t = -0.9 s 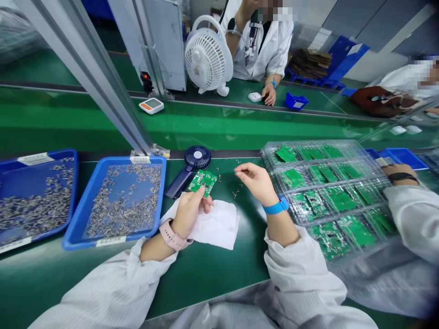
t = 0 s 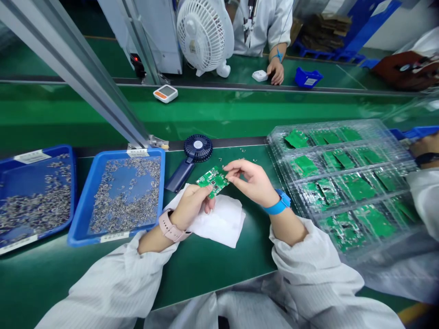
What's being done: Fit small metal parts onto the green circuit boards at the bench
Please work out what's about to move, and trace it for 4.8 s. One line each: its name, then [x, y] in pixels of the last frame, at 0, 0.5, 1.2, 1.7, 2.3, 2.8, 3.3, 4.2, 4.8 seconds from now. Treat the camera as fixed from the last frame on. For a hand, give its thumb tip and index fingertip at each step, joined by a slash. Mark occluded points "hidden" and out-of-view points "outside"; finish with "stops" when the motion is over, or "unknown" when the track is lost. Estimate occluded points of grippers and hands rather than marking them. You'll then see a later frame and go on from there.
left hand: [213, 185]/[213, 208] [210, 184]/[206, 209] [208, 180]/[205, 206] [204, 179]/[204, 203] [205, 179]/[205, 204] [206, 180]/[205, 203] [206, 180]/[205, 204] [211, 183]/[210, 206] [210, 183]/[210, 205]
right hand: [230, 178]/[224, 171] [226, 181]/[221, 168] [250, 164]/[244, 160] [223, 172]/[226, 172] [229, 176]/[226, 172] [234, 174]/[228, 175] [232, 174]/[228, 175] [229, 173]/[226, 174] [230, 175]/[225, 179]

